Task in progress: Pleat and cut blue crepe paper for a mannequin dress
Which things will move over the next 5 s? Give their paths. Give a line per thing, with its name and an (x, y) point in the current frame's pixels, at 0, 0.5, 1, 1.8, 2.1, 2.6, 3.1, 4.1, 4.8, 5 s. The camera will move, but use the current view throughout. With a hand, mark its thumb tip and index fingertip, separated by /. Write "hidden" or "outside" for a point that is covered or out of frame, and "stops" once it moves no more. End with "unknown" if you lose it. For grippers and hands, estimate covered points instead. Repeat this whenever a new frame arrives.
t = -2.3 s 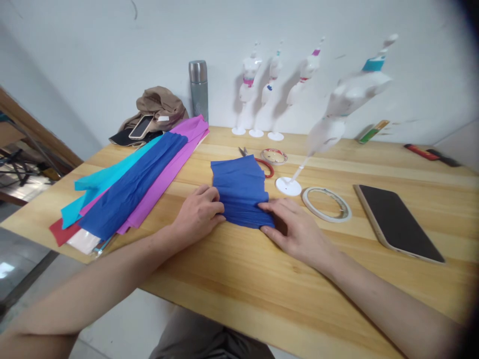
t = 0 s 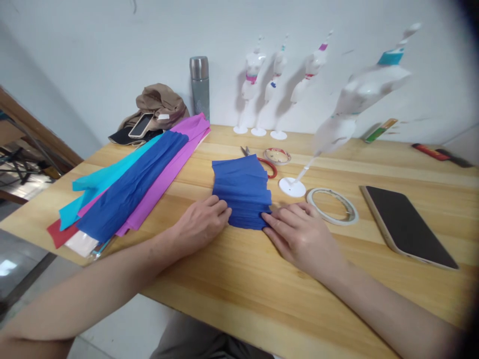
left hand: (226, 219)/(224, 219) (228, 218)/(223, 219) (230, 218)/(221, 223) (226, 214)/(220, 221) (224, 215)/(221, 220) (221, 215)/(226, 214) (222, 215)/(225, 217) (242, 220)/(239, 221) (241, 221)/(240, 222) (240, 220)/(236, 224)
right hand: (266, 224)/(260, 221) (269, 224)/(261, 219) (269, 225)/(264, 226) (268, 226)/(267, 229) (269, 224)/(268, 229) (268, 220)/(262, 216) (268, 220)/(263, 221) (267, 222)/(266, 228) (263, 224)/(260, 226) (264, 224)/(261, 228)

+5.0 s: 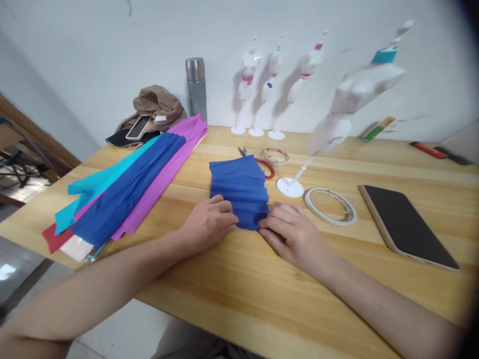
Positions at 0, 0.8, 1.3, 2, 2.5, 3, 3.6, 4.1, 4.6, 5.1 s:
left hand: (237, 222)/(234, 225) (221, 217)/(226, 217) (220, 215)/(224, 215) (220, 214)/(221, 223) (217, 216)/(215, 219) (216, 203)/(209, 204) (216, 207)/(222, 204) (217, 209)/(220, 207) (240, 233)/(240, 207) (237, 221)/(236, 217)

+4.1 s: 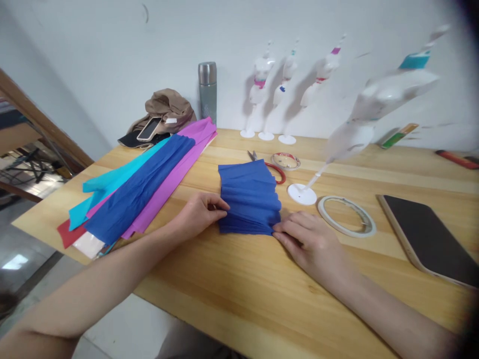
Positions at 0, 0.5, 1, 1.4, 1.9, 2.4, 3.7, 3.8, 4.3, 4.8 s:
left hand: (225, 213)/(228, 211) (249, 239)/(250, 212) (246, 226)/(245, 222) (252, 231)/(249, 221) (247, 223)/(247, 221) (250, 227)/(250, 223) (234, 217)/(238, 217) (233, 217)/(237, 216) (231, 214)/(234, 218) (228, 215)/(233, 214)
right hand: (276, 229)/(274, 233) (276, 229)/(274, 233) (275, 228)/(274, 232) (276, 228)/(274, 233) (277, 228)/(274, 233) (276, 230)/(273, 236) (277, 229)/(273, 234) (277, 229)/(273, 233) (279, 229)/(274, 233) (278, 226)/(269, 222)

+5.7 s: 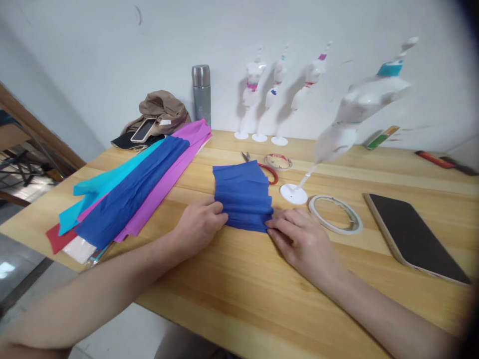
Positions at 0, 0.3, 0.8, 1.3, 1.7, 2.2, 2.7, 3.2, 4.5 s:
left hand: (222, 216)/(220, 226) (223, 221)/(218, 229) (219, 219)/(219, 227) (219, 218)/(219, 230) (223, 218)/(219, 227) (222, 217)/(219, 225) (234, 226)/(230, 223) (240, 225)/(239, 226) (238, 221)/(238, 227)
right hand: (270, 226)/(265, 227) (272, 226)/(267, 228) (271, 226)/(265, 226) (270, 229)/(260, 219) (271, 231)/(262, 212) (271, 229)/(265, 223) (270, 227)/(266, 228) (268, 228)/(264, 229) (257, 230)/(254, 224)

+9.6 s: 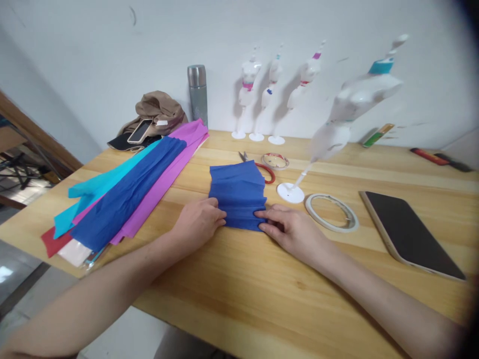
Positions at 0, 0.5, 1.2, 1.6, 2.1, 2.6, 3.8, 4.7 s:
left hand: (223, 219)/(222, 225) (221, 219)/(221, 223) (220, 219)/(222, 225) (220, 221)/(223, 223) (217, 222)/(215, 232) (219, 223)/(219, 230) (219, 224)/(220, 227) (217, 223)/(216, 226)
right hand: (261, 223)/(253, 217) (263, 223)/(258, 219) (265, 223)/(256, 221) (264, 223)/(256, 219) (265, 225)/(261, 227) (265, 222)/(261, 229) (265, 227)/(261, 231) (266, 227)/(262, 233)

